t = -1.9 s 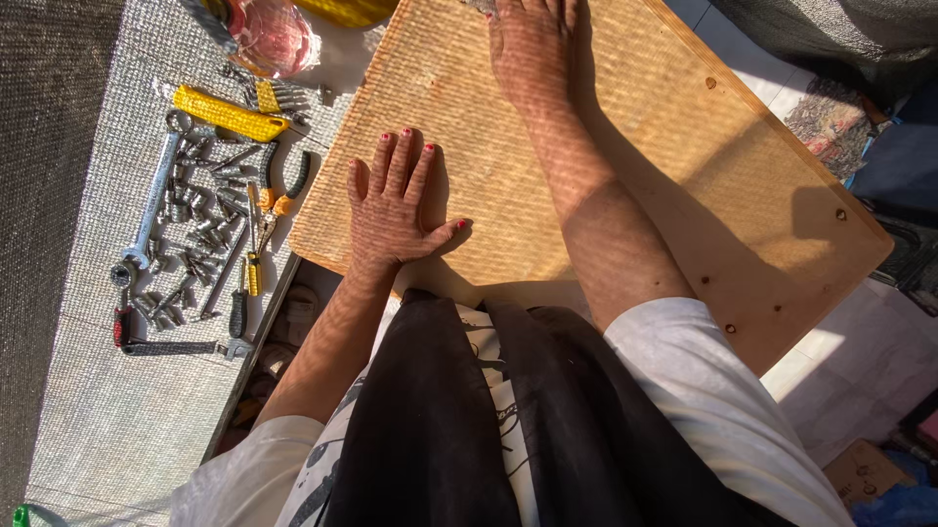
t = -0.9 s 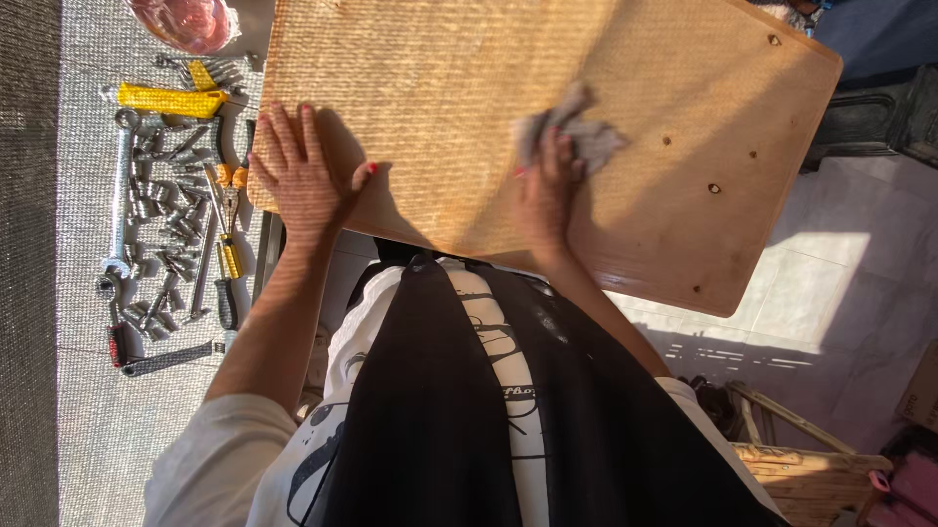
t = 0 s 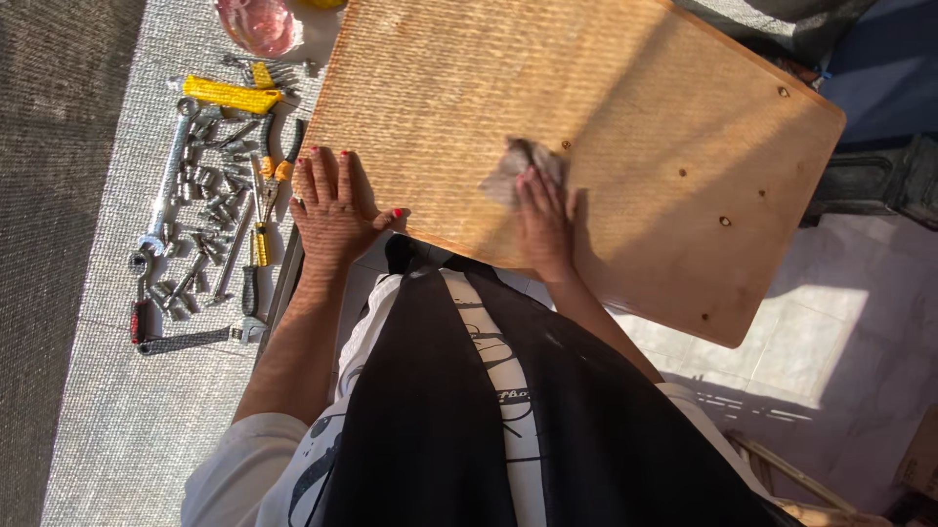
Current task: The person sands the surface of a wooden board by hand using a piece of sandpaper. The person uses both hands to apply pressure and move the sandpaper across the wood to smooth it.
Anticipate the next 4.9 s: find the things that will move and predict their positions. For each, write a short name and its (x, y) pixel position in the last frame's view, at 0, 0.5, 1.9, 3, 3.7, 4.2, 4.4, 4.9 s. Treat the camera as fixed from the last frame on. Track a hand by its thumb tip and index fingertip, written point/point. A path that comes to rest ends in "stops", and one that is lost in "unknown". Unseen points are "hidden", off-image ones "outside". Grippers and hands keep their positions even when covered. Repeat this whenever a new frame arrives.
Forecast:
gray-brown piece of sandpaper: (526, 173) (509, 214) outside (377, 22) (329, 163) (453, 172) (455, 182) (414, 193)
left hand: (402, 213)/(343, 151) (401, 215)/(341, 150) (416, 223)/(340, 141) (415, 225)/(343, 145) (388, 218)/(338, 169) (407, 233)/(370, 173) (407, 234)/(358, 171) (398, 239)/(349, 170)
right hand: (522, 208)/(519, 175) (496, 260)/(491, 227) outside (393, 92)/(380, 66) (367, 212)/(350, 184) (442, 223)/(446, 185) (477, 209)/(470, 184) (457, 198)/(453, 164)

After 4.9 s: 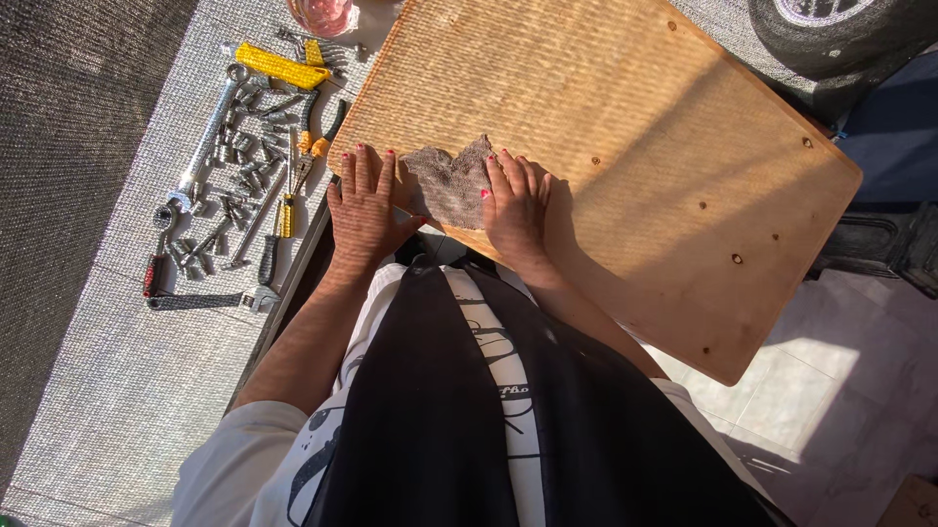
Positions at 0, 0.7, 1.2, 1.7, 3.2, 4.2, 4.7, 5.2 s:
gray-brown piece of sandpaper: (447, 184) (517, 176) (512, 186) (515, 192) (523, 178) (500, 202) (518, 118) (695, 39)
left hand: (424, 227)/(388, 153) (466, 256)/(465, 193) (463, 250)/(454, 216) (486, 237)/(480, 166) (444, 222)/(386, 137) stops
right hand: (488, 194)/(489, 161) (514, 222)/(521, 186) (508, 250)/(514, 212) (521, 267)/(527, 233) (488, 224)/(487, 172) (481, 230)/(468, 203) (502, 139)/(481, 110) (663, 20)/(682, 7)

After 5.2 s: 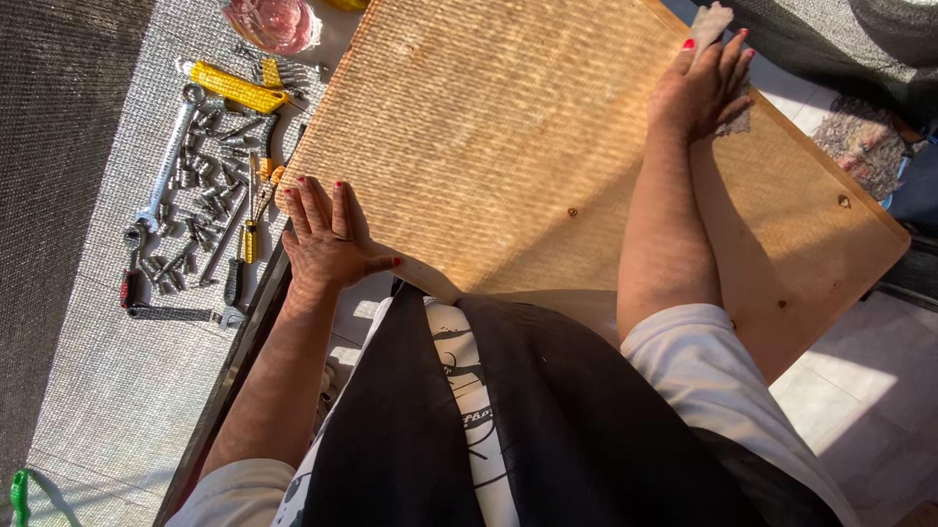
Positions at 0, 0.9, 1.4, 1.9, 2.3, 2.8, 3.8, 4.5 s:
gray-brown piece of sandpaper: (718, 70) (484, 202) (434, 251) (448, 255) (511, 232) (516, 88) (479, 110) (410, 196)
left hand: (398, 268)/(336, 178) (404, 270)/(341, 179) (398, 253)/(337, 174) (401, 268)/(341, 177) (400, 269)/(345, 179) (397, 271)/(344, 179) (401, 274)/(340, 185) (359, 253)/(288, 187)
right hand: (680, 45)/(709, 27) (467, 235)/(453, 200) (413, 277)/(399, 251) (425, 293)/(426, 258) (476, 259)/(481, 239) (477, 123)/(477, 88) (460, 151)/(457, 104) (385, 236)/(372, 196)

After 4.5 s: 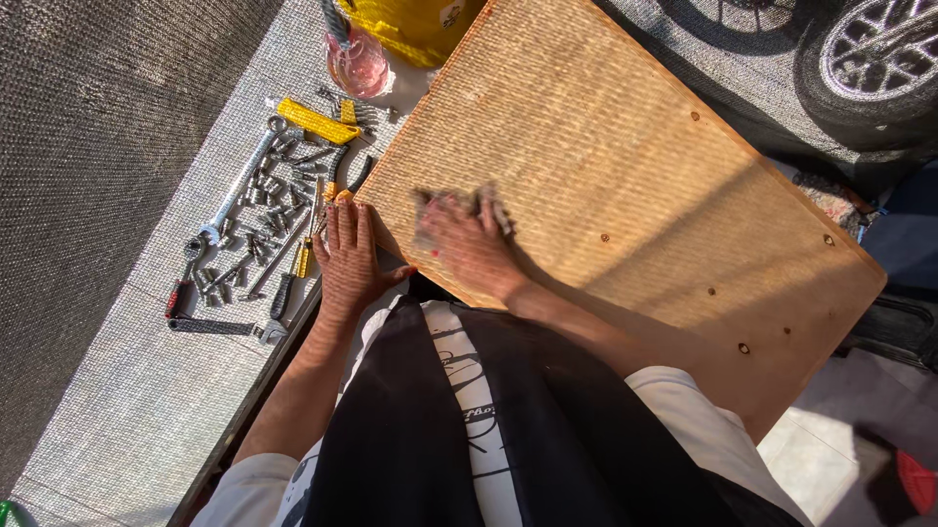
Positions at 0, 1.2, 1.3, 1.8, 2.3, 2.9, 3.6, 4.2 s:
gray-brown piece of sandpaper: (462, 218) (611, 34) (594, 45) (485, 67) (709, 138) (446, 205) (625, 251) (673, 312)
left hand: (409, 268)/(356, 203) (430, 264)/(377, 186) (431, 264)/(377, 188) (431, 260)/(373, 186) (430, 262)/(376, 184) (434, 259)/(380, 182) stops
right hand: (436, 252)/(428, 216) (557, 26)/outside (538, 38)/(560, 4) (467, 95)/(462, 51) (677, 130)/(704, 111) (437, 230)/(430, 191) (585, 264)/(606, 236) (634, 310)/(661, 290)

